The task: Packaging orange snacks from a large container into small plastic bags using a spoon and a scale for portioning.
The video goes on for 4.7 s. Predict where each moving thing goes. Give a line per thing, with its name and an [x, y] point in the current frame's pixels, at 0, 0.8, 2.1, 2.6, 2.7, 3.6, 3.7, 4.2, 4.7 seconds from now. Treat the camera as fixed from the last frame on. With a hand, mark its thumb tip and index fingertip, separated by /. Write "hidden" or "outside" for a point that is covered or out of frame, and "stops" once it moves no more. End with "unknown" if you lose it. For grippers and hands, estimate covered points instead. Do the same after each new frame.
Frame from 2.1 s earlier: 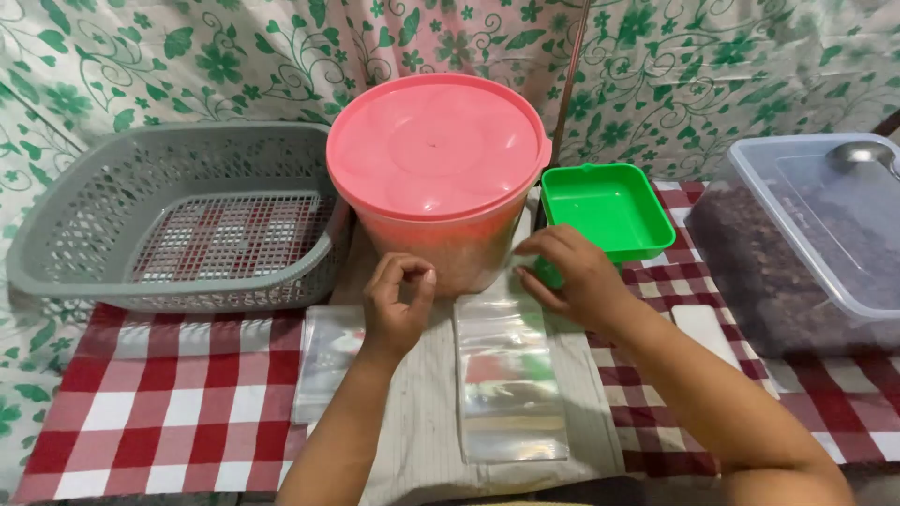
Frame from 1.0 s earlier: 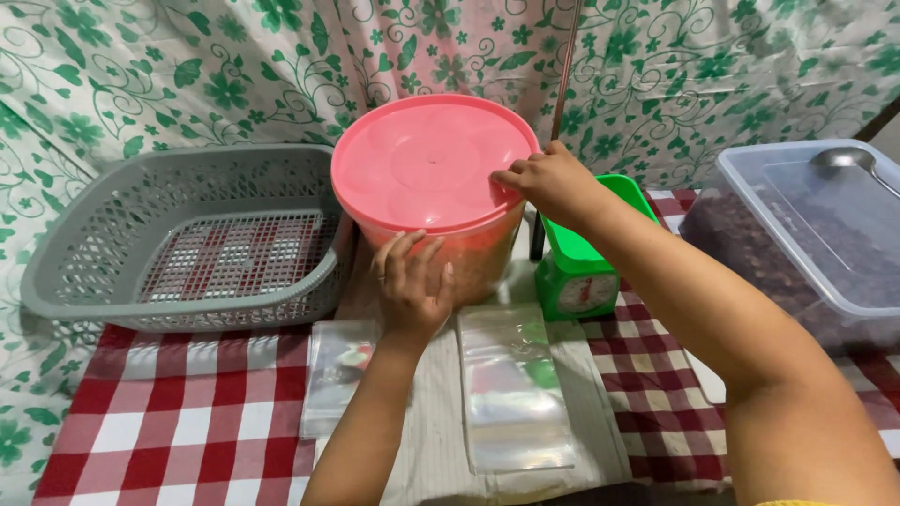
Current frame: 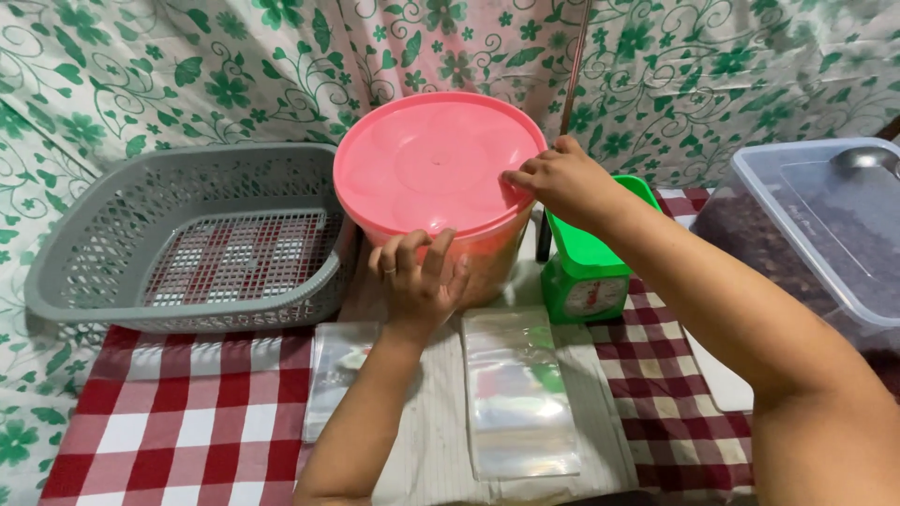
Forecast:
round pink plastic lid: [439, 162] [439, 164] [445, 165] [446, 148] [445, 141] [453, 37] [455, 23] [639, 29] [836, 108]
left hand: [465, 259]/[454, 234] [510, 231]/[458, 208] [520, 228]/[463, 216] [477, 218]/[454, 184] [467, 201]/[442, 178] [477, 246]/[447, 243] [477, 246]/[447, 242] [480, 243]/[453, 242] [478, 252]/[451, 244]
right hand: [540, 182]/[510, 176] [539, 170]/[502, 180] [553, 170]/[537, 184] [558, 150]/[520, 151] [553, 143]/[519, 137] [555, 59]/[562, 45] [561, 53]/[569, 35] [805, 75]/[805, 57] outside

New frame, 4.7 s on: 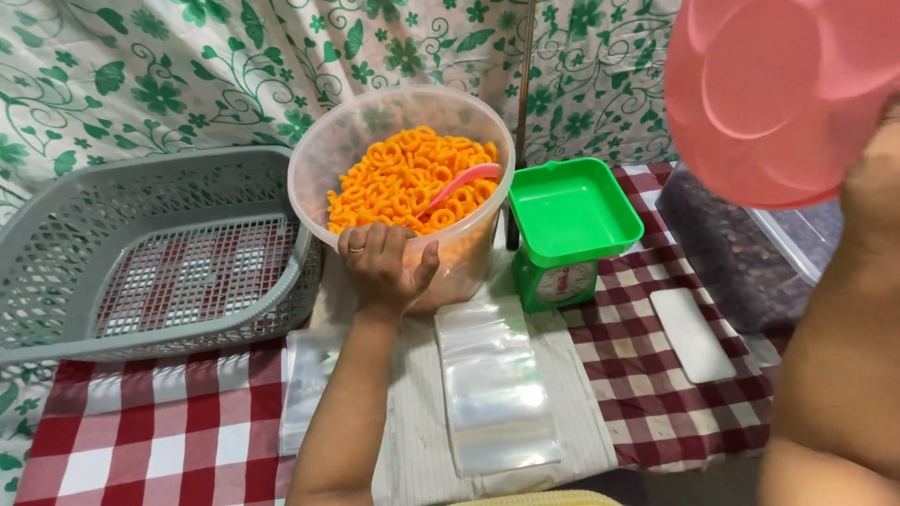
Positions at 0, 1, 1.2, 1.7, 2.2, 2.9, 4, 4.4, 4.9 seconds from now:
round pink plastic lid: [778, 77] [692, 171] [683, 173] [684, 171] [677, 174] [709, 162] stops
left hand: [435, 249]/[408, 244] [431, 245]/[403, 242] [430, 244]/[404, 242] [430, 245]/[405, 242] [432, 245]/[406, 242] [432, 247]/[405, 244] [427, 245]/[406, 241] [460, 315]/[456, 295] [483, 339]/[474, 306]
right hand: [855, 100]/outside [701, 215]/[746, 206] [697, 225]/[727, 221] [693, 223]/[719, 217] [656, 241]/[686, 237] [705, 236]/[724, 246] [676, 291]/[716, 255] [529, 348]/[516, 309] [491, 344]/[483, 307]

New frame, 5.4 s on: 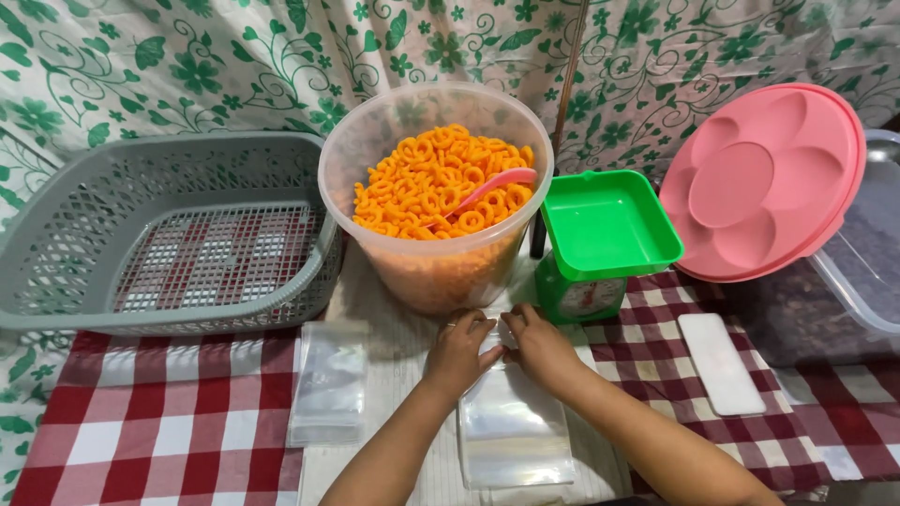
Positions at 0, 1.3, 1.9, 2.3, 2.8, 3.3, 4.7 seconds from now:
clear plastic bag: hidden [508, 398] [508, 398] [509, 397] [509, 399] [509, 391] [544, 324]
left hand: [503, 348]/[494, 324] [500, 348]/[491, 322] [499, 345]/[489, 321] [494, 346]/[488, 325] [489, 344]/[486, 329] [494, 335]/[494, 331] [453, 357]/[474, 359]
right hand: [503, 356]/[506, 317] [501, 362]/[506, 319] [500, 363]/[505, 320] [500, 362]/[506, 321] [502, 361]/[506, 326] [506, 346]/[509, 331] [621, 332]/[626, 316]

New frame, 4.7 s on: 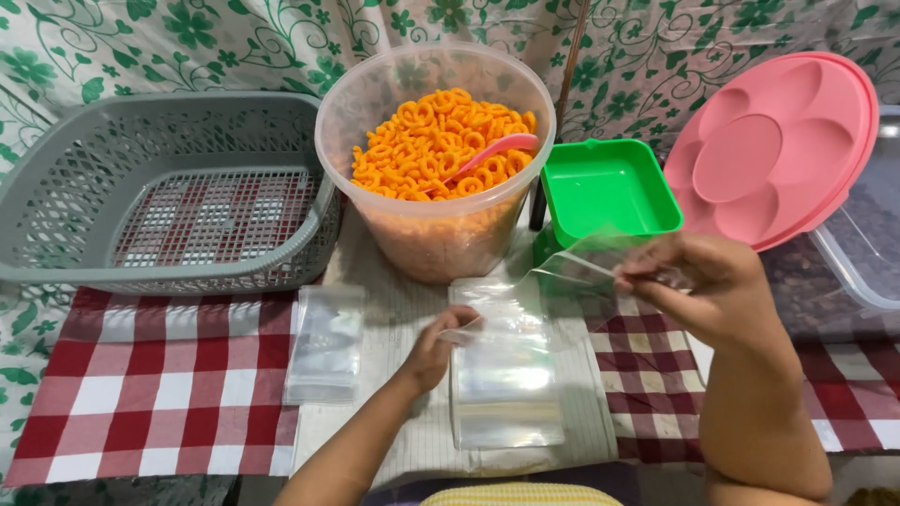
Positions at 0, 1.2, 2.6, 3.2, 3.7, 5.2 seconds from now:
clear plastic bag: [541, 288] [472, 308] [466, 304] [443, 305] [446, 304] [437, 311]
left hand: [450, 321]/[471, 323] [544, 378]/[533, 327] [497, 351]/[500, 350] [494, 342]/[505, 340] [495, 342]/[498, 352] [488, 341]/[474, 354]
right hand: [617, 292]/[623, 276] [513, 352]/[524, 345] [510, 352]/[527, 346] [514, 343]/[498, 327] [510, 344]/[498, 319] [496, 341]/[492, 318]

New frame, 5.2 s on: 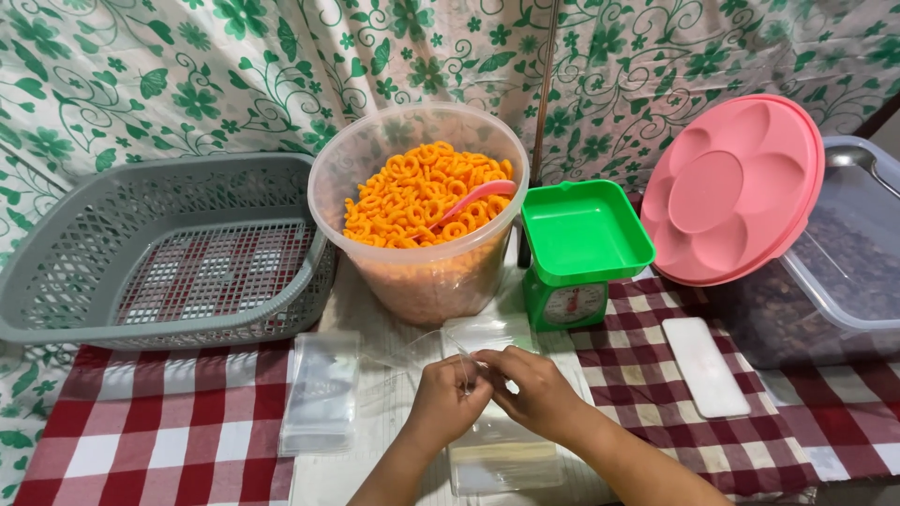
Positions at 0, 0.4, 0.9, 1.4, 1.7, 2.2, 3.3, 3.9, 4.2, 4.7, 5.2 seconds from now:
clear plastic bag: [426, 353] [425, 354] [427, 354] [428, 359] [428, 365] [432, 368] [439, 360] [440, 363] [451, 367] [459, 363] [452, 359]
left hand: [478, 380]/[464, 395] [477, 382]/[461, 399] [478, 376]/[467, 393] [479, 379]/[468, 392] [481, 384]/[485, 379] [521, 424]/[498, 360] [507, 416]/[493, 318] [499, 399]/[508, 320] [508, 413]/[520, 326] [516, 406]/[531, 335] [508, 405]/[534, 335]
right hand: [484, 381]/[477, 358] [482, 380]/[478, 360] [489, 380]/[475, 350] [496, 367]/[482, 348] [506, 354]/[491, 340] [502, 358]/[493, 352] [500, 365]/[503, 344] [523, 362]/[493, 342] [513, 365]/[495, 367] [500, 380]/[467, 348] [498, 362]/[463, 336]

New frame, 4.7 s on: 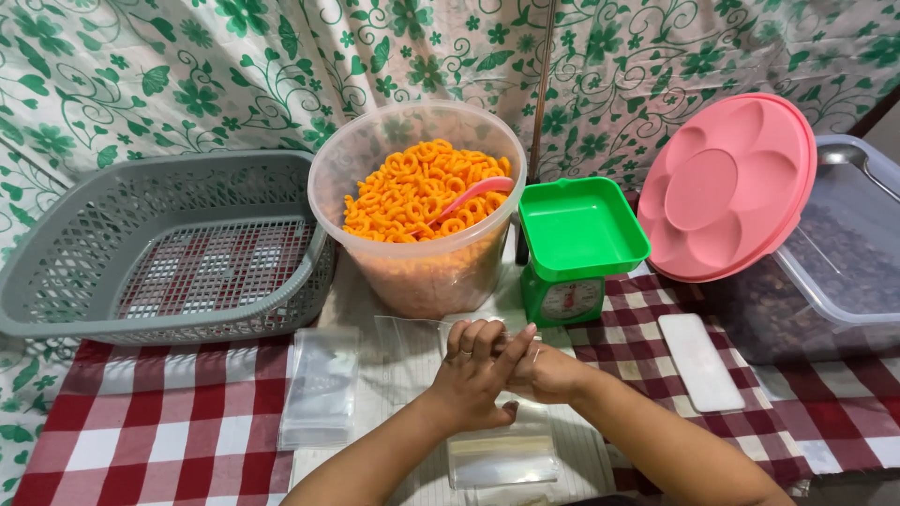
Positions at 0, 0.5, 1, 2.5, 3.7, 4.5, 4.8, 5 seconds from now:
clear plastic bag: [457, 360] [450, 356] [465, 355] [522, 379] [523, 375] [524, 379] [520, 374] [514, 368]
left hand: [514, 403]/[529, 332] [505, 402]/[531, 333] [522, 400]/[547, 357] [443, 351]/[444, 339] [450, 350]/[446, 331] [450, 350]/[439, 349] [439, 347]/[434, 346] [428, 347]/[424, 347]
right hand: [498, 376]/[466, 345] [496, 359]/[461, 333] [494, 353]/[461, 326] [523, 397]/[481, 345] [524, 393]/[481, 343] [532, 399]/[485, 350] [527, 392]/[485, 345] [523, 386]/[489, 340]

